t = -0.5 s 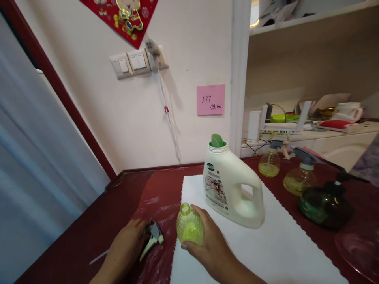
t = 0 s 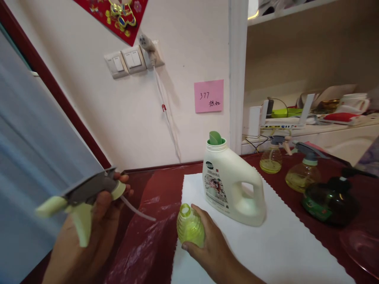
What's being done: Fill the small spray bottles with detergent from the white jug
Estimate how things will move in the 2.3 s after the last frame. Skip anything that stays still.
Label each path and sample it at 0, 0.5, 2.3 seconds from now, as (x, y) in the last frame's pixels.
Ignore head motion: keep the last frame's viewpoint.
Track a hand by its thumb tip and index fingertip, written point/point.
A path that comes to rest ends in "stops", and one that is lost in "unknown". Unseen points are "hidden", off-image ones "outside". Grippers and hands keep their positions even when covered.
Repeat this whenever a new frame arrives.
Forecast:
grey spray head with pale green trigger: hidden (147, 186) (177, 213)
right hand: (189, 245)/(191, 206) (188, 248)/(189, 206) (193, 233)/(201, 194)

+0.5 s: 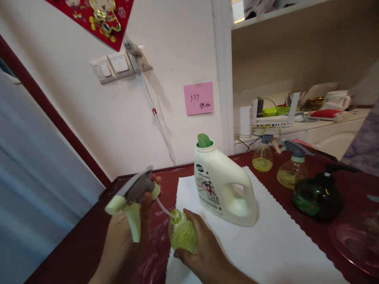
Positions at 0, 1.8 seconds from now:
grey spray head with pale green trigger: (134, 195) (168, 220)
left hand: (160, 196)/(158, 184) (179, 218)/(177, 207)
right hand: (181, 255)/(183, 211) (186, 240)/(193, 198)

